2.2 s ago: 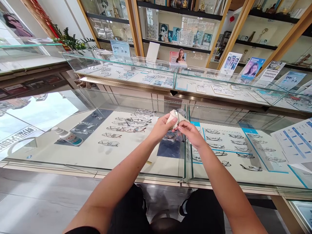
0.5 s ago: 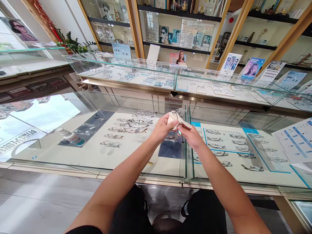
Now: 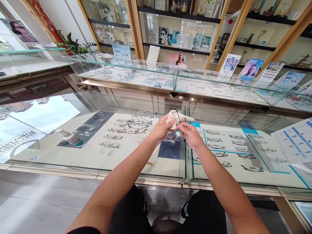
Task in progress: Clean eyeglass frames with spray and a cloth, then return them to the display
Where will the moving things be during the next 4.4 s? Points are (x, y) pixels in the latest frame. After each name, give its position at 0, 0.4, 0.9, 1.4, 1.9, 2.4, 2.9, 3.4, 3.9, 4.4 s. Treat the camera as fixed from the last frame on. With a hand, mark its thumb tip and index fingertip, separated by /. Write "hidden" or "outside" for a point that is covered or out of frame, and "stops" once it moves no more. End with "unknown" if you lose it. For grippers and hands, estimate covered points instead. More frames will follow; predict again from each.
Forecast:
thin dark-framed eyeglasses: (177, 122) (174, 126) (189, 118) (188, 119) (186, 120) (185, 118) (187, 117) (186, 120) stops
cream cleaning cloth: (176, 118) (174, 122) (181, 127) (182, 128) (181, 130) (178, 130) (182, 128) stops
left hand: (177, 119)/(177, 119) (171, 113)/(173, 122) (180, 121)/(181, 129) (186, 129)/(187, 130) (181, 122)/(183, 128) (182, 123)/(180, 128) (184, 129)/(184, 128) (181, 122)/(178, 129) (185, 129)/(184, 128) (183, 125)/(182, 129)
right hand: (178, 125)/(176, 130) (174, 128)/(172, 131) (191, 118)/(187, 121) (188, 119)/(185, 121) (185, 121)/(182, 122) (183, 124)/(184, 126) (187, 120)/(187, 122) (184, 122)/(184, 125) (185, 121)/(185, 123) (187, 120)/(187, 123)

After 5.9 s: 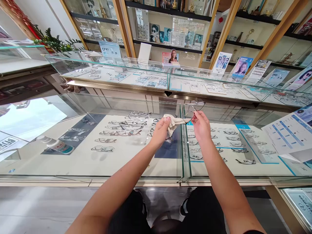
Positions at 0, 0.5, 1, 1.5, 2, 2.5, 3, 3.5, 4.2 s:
thin dark-framed eyeglasses: (195, 110) (203, 108) (195, 110) (175, 121) (176, 119) (171, 116) (174, 108) (184, 71) (183, 74)
cream cleaning cloth: (171, 123) (183, 139) (188, 153) stops
left hand: (170, 116)/(173, 124) (189, 139)/(186, 136) (182, 131)/(181, 132) (180, 130)/(175, 111) (175, 122)/(166, 110) (167, 116)/(158, 106) (170, 109)/(158, 97) (179, 79)/(160, 59) (175, 82)/(161, 61)
right hand: (196, 112)/(195, 114) (202, 110)/(202, 113) (197, 113)/(197, 116) (184, 124)/(186, 128) (194, 116)/(191, 113) (180, 123)/(184, 111) (183, 114)/(189, 102) (199, 85)/(209, 66) (196, 87)/(205, 68)

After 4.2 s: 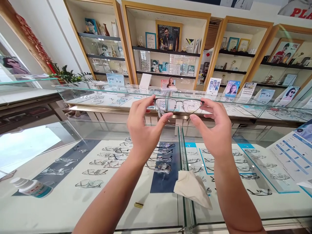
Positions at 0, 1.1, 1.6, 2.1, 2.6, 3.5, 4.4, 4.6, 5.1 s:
thin dark-framed eyeglasses: (179, 106) (177, 106) (178, 104) (180, 105) (176, 106) (173, 105) (171, 107) stops
left hand: (172, 114)/(157, 97) (170, 112)/(156, 97) (168, 110)/(158, 98) (169, 111)/(160, 98) (170, 114)/(152, 96) (167, 113)/(150, 95) (167, 115)/(145, 96) stops
right hand: (193, 117)/(200, 100) (193, 116)/(199, 100) (197, 115)/(199, 96) (197, 115)/(201, 95) (190, 118)/(198, 97) (189, 119)/(196, 95) (183, 121)/(192, 99) (182, 122)/(191, 99) (182, 122)/(189, 100)

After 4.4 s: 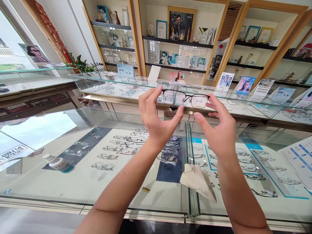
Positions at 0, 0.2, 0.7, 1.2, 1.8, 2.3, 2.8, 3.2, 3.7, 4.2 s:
thin dark-framed eyeglasses: (186, 99) (186, 99) (184, 99) (183, 99) (181, 99) (176, 128) (175, 131) (175, 133) (174, 134) (177, 138)
left hand: (181, 108)/(162, 87) (180, 108)/(162, 87) (180, 107)/(162, 86) (179, 104)/(160, 86) (177, 105)/(155, 86) (173, 134)/(158, 124) (174, 136)/(162, 126) (174, 137)/(164, 126) (175, 137)/(166, 124) (181, 144)/(177, 129)
right hand: (196, 115)/(208, 92) (196, 115)/(207, 92) (195, 116)/(205, 93) (197, 115)/(206, 92) (202, 115)/(208, 93) (198, 133)/(195, 126) (193, 135)/(190, 131) (194, 135)/(188, 133) (192, 137)/(187, 135) (185, 142)/(184, 144)

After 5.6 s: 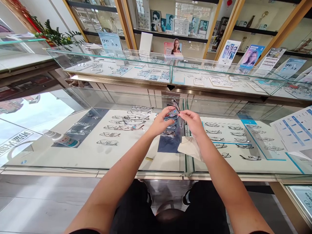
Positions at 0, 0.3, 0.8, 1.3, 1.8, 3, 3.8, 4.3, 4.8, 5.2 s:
thin dark-framed eyeglasses: (175, 109) (177, 108) (174, 110) (170, 111) (174, 111) (169, 115) stops
clear plastic sleeve: hidden hidden hidden hidden hidden (127, 127) (179, 105) (178, 113) stops
left hand: (172, 120)/(177, 110) (173, 115)/(174, 117) (174, 113)/(173, 115) (166, 108)/(165, 109) (169, 108)/(169, 108) (127, 130)/(129, 129) (179, 111)/(176, 113) (178, 113)/(175, 116) stops
right hand: (180, 114)/(179, 115) (181, 112)/(181, 114) (178, 116)/(178, 117) (190, 113)/(194, 112) (192, 111)/(196, 111) (191, 110)/(196, 114) (194, 107)/(194, 114) (184, 117)/(186, 115) (180, 118)/(185, 116) (181, 118)/(186, 116)

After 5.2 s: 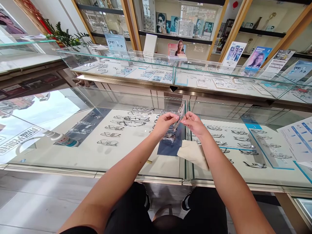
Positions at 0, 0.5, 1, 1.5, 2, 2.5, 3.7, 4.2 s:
clear plastic sleeve: (179, 117) (181, 117) (181, 120) (184, 123) (183, 123) (182, 129) (189, 106) (192, 111)
clear plastic sleeve: hidden hidden (179, 114) (176, 114) (176, 117) (171, 129) (169, 107) (180, 112)
left hand: (181, 117)/(177, 119) (182, 120)/(178, 120) (181, 118)/(177, 119) (176, 119)/(173, 120) (176, 120)/(173, 121) (178, 124)/(175, 125) (172, 110)/(168, 112) (180, 117)/(177, 119)
right hand: (182, 121)/(188, 119) (180, 122)/(186, 120) (181, 122)/(188, 120) (185, 127)/(190, 122) (184, 126)/(189, 122) (183, 132)/(187, 125) (193, 114)/(199, 114) (182, 121)/(187, 120)

